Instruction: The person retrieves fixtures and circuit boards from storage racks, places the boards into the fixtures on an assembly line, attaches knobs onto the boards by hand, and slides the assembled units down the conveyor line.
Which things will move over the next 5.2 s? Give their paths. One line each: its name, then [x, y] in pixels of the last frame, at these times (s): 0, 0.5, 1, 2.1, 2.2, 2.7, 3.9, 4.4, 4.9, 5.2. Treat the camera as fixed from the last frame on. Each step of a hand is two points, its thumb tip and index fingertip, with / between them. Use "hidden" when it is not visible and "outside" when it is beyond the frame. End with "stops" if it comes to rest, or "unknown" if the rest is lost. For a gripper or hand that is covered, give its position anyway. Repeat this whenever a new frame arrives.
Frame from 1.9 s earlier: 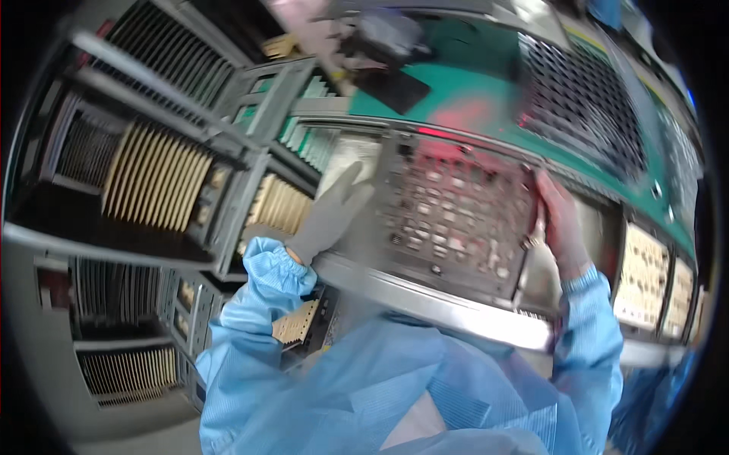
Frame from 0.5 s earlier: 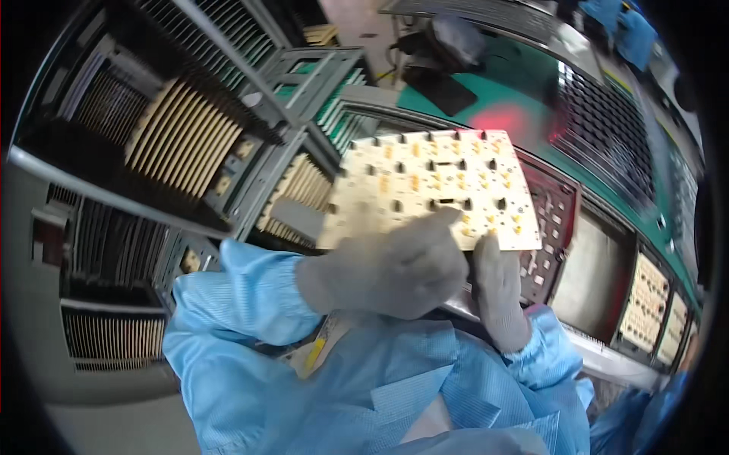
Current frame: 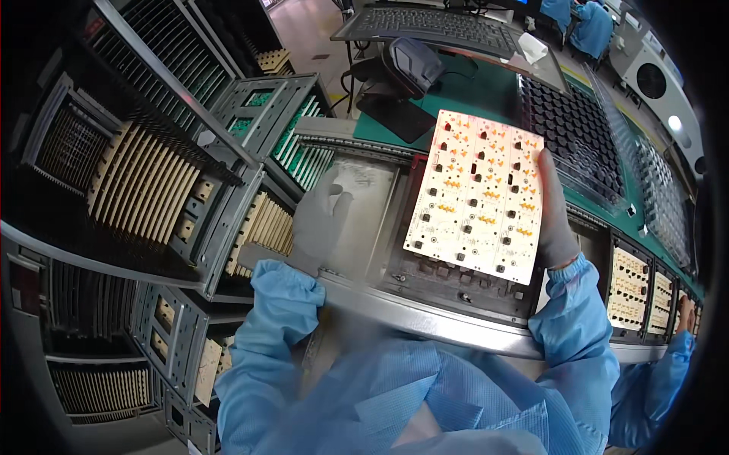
cream circuit board: [478, 196] [484, 176] [490, 174] [500, 245] [500, 246] [511, 244] stops
left hand: [349, 196]/[339, 171] [350, 200]/[338, 171] [346, 195]/[332, 166] [453, 272]/[470, 277] [453, 272]/[470, 280] [421, 303]/[441, 268] [466, 177]/[458, 173] [468, 190]/[473, 166] [462, 204]/[471, 175] [465, 205]/[473, 177]
right hand: [545, 153]/[506, 147] [542, 122]/[518, 123] [541, 129]/[507, 131] [511, 304]/[513, 261] [512, 304]/[513, 261] [535, 278]/[542, 250] [607, 172]/[613, 174] [607, 162]/[613, 158] [601, 186]/[600, 176] [564, 235]/[555, 213]

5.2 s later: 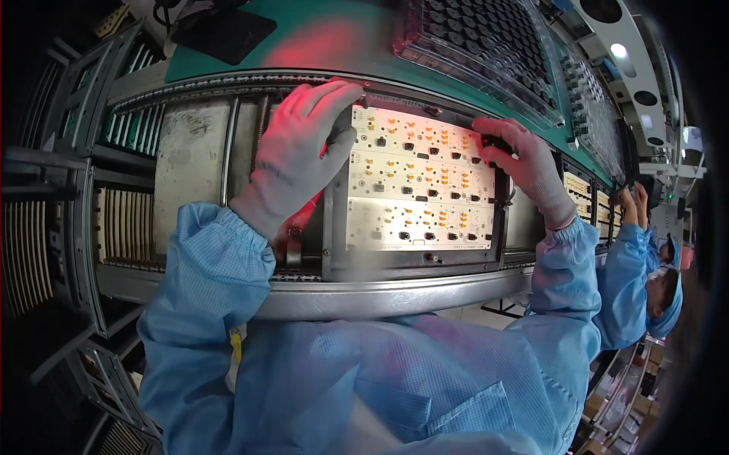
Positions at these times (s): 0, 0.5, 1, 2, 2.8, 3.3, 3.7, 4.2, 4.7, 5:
right hand: [491, 154]/[477, 127] [498, 157]/[481, 110] [493, 155]/[486, 106] [534, 88]/[536, 68] [520, 74]/[516, 65] [515, 81]/[519, 74] [520, 84]/[518, 77] [510, 82]/[506, 77] [503, 79]/[500, 74] [502, 79]/[501, 74]

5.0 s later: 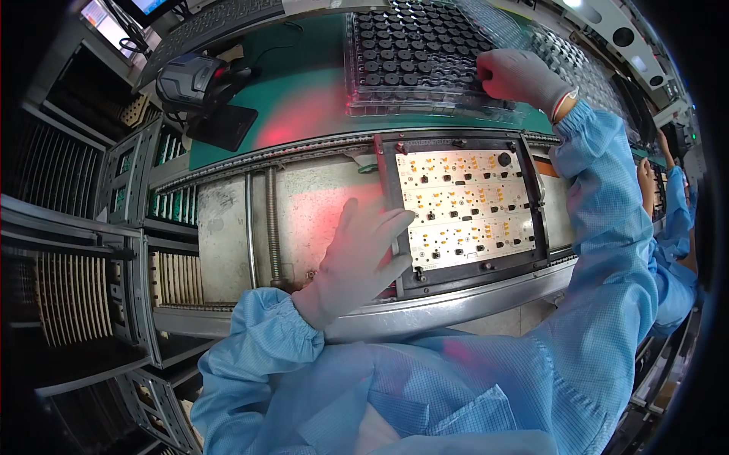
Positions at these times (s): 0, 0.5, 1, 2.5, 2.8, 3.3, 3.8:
round black knob: hidden hidden hidden [472, 92] [484, 186] [527, 188] [527, 189]
left hand: [401, 260]/[409, 215] [400, 258]/[410, 217] [398, 252]/[414, 215] [430, 127]/[448, 141] [480, 183]/[489, 193] [419, 235]/[426, 195] unknown
right hand: [489, 79]/[488, 74] [460, 83]/[473, 69] [450, 78]/[463, 75] [466, 111]/[458, 98] [480, 201]/[479, 178] [527, 196]/[524, 180] [528, 195]/[522, 179]

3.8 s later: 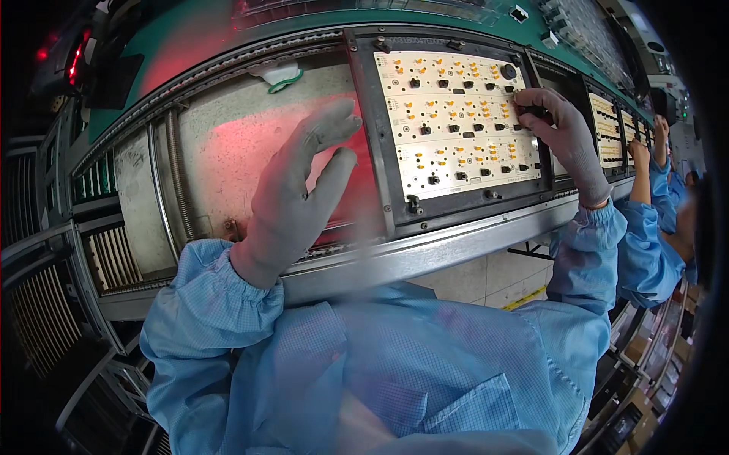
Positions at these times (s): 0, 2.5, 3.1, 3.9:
stack of dark fixtures: hidden [79, 373] [82, 385] [99, 384]
dark perforated fixture: hidden [64, 393] [70, 399] [85, 396]
right hand: [526, 120]/[518, 98] [28, 320]/[36, 321] [49, 337]/[63, 359] [48, 305]/[56, 309]

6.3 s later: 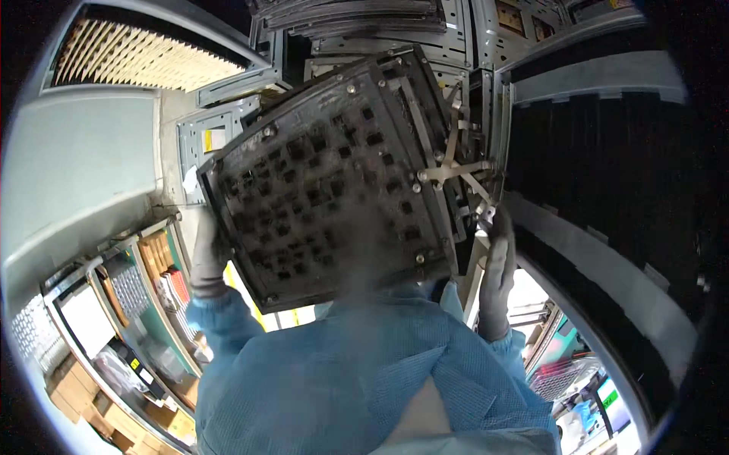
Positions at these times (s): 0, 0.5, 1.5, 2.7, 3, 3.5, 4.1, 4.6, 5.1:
dark perforated fixture: [330, 193] [250, 273] [506, 364] [498, 375] stops
cream circuit board: hidden hidden hidden [648, 117] [615, 309] [530, 369] [531, 359] [512, 373] [506, 373]
left hand: [193, 193]/[220, 169] [172, 337]/[142, 308] [542, 328]/[544, 318] [638, 104]/[629, 86] [600, 291]/[603, 291] [507, 377]/[511, 376] [541, 309]/[546, 303] [528, 341]/[536, 340] [485, 354]/[498, 355]
right hand: [467, 249]/[488, 219] [398, 367]/[438, 281] [518, 374]/[519, 359] [497, 375]/[496, 365] [502, 390]/[506, 381] [523, 378]/[524, 364] [542, 385]/[545, 373] [540, 370]/[533, 358] [495, 376]/[516, 373]

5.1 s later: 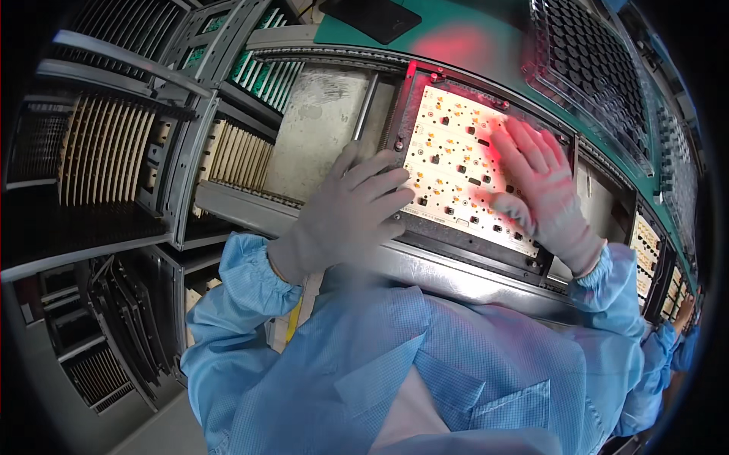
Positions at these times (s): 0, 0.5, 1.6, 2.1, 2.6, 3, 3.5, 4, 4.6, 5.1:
cream circuit board: [473, 171] [509, 188] stops
round black knob: hidden hidden hidden hidden hidden hidden [591, 169] [576, 167] stops
left hand: [396, 227]/[412, 195] [390, 217]/[395, 197] [452, 90]/[454, 84] [431, 104]/[432, 80] [432, 104]/[432, 81] [439, 110]/[443, 86] [436, 112]/[441, 87] [426, 102]/[431, 80] stops
right hand: [489, 198]/[498, 137] [559, 142]/[567, 130] [629, 135]/[632, 126] [628, 134]/[635, 131] [625, 124]/[631, 122] [622, 126]/[625, 118] [591, 175]/[589, 152] [576, 177]/[569, 153] [577, 178]/[569, 131] [579, 177]/[566, 132]

